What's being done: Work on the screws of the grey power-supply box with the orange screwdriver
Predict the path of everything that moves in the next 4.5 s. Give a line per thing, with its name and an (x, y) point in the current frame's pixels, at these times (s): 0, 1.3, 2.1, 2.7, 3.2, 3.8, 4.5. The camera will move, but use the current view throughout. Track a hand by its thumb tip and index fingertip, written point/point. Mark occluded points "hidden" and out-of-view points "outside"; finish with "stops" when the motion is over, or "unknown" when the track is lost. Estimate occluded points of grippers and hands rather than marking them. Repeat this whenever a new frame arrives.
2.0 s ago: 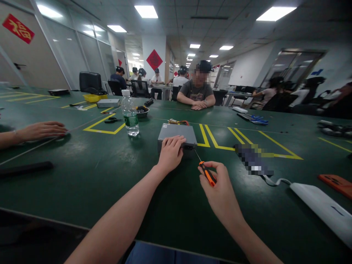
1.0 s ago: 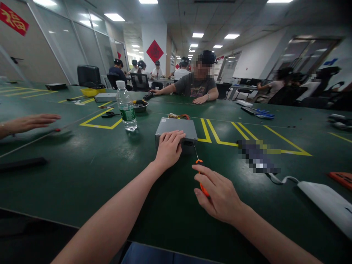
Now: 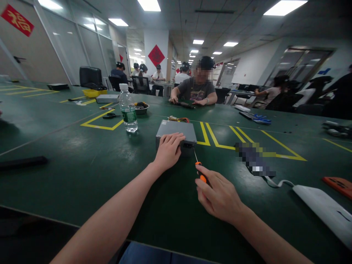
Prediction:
orange and black screwdriver: (200, 169) (208, 168) (203, 169) (199, 169) (198, 168) (190, 168) (186, 167)
right hand: (201, 188)/(195, 183) (205, 179)/(203, 175) (205, 182)/(197, 178) (199, 184)/(195, 179) (200, 181)/(192, 174) (194, 181)/(185, 176) (183, 190)/(179, 182)

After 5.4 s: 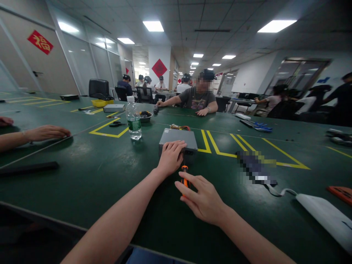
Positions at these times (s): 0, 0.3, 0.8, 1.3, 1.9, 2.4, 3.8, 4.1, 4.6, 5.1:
right hand: (184, 196)/(177, 185) (183, 196)/(184, 185) (184, 195)/(185, 185) (185, 193)/(186, 183) (183, 197)/(184, 186) (183, 197)/(182, 186) (182, 198)/(177, 183) (185, 193)/(185, 181) (189, 186)/(190, 186) (188, 176)/(191, 180)

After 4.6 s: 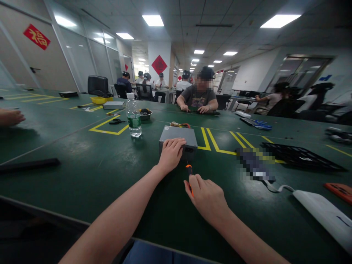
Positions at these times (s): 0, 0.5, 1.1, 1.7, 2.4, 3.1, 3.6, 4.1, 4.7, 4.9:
orange and black screwdriver: (190, 172) (191, 171) (191, 168) (198, 178) (205, 174) (205, 174) (205, 175) (205, 174) (204, 173) (202, 174)
right hand: (189, 182)/(190, 183) (188, 173)/(191, 177) (196, 170)/(196, 174) (203, 177)/(201, 185) (209, 175)/(209, 182) (208, 175)/(208, 185) (208, 176)/(208, 186) (208, 175)/(209, 185) (201, 176)/(208, 176) (201, 178)/(204, 175)

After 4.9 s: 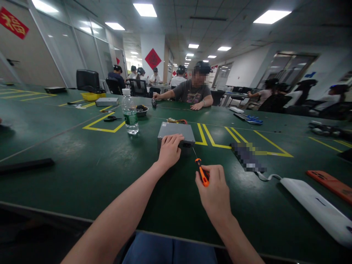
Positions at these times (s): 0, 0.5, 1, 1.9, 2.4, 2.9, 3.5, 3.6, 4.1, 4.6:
orange and black screwdriver: (200, 167) (197, 167) (193, 166) (196, 167) (200, 167) (195, 168) (193, 168) (192, 168) (192, 168) (195, 168)
right hand: (199, 171)/(202, 168) (201, 175)/(196, 170) (194, 178)/(185, 173) (194, 182)/(188, 175) (195, 183)/(195, 180) (193, 188)/(188, 178) (192, 188)/(187, 177) (191, 188)/(188, 178) (191, 188)/(187, 177) (192, 185)/(189, 177)

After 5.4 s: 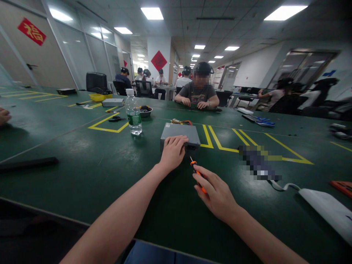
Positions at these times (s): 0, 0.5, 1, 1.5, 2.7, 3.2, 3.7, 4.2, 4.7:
orange and black screwdriver: (197, 171) (200, 169) (187, 173) (189, 170) (186, 172) (187, 171) stops
right hand: (197, 186)/(192, 177) (201, 183)/(196, 172) (188, 197)/(181, 185) (193, 194)/(183, 182) (184, 196)/(180, 182) (185, 196)/(183, 179) (183, 198)/(183, 183) (184, 196)/(184, 185) (186, 194)/(184, 181)

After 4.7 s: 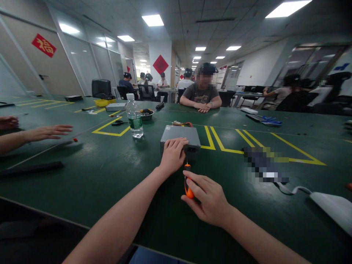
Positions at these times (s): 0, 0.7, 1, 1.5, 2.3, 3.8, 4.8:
orange and black screwdriver: (188, 174) (189, 174) (192, 171) (193, 171) (189, 174) (184, 170) (197, 173)
right hand: (185, 197)/(183, 184) (185, 195)/(183, 180) (188, 190)/(186, 181) (195, 195)/(187, 182) (188, 199)/(183, 183) (182, 173)/(181, 173) (201, 170)/(200, 169)

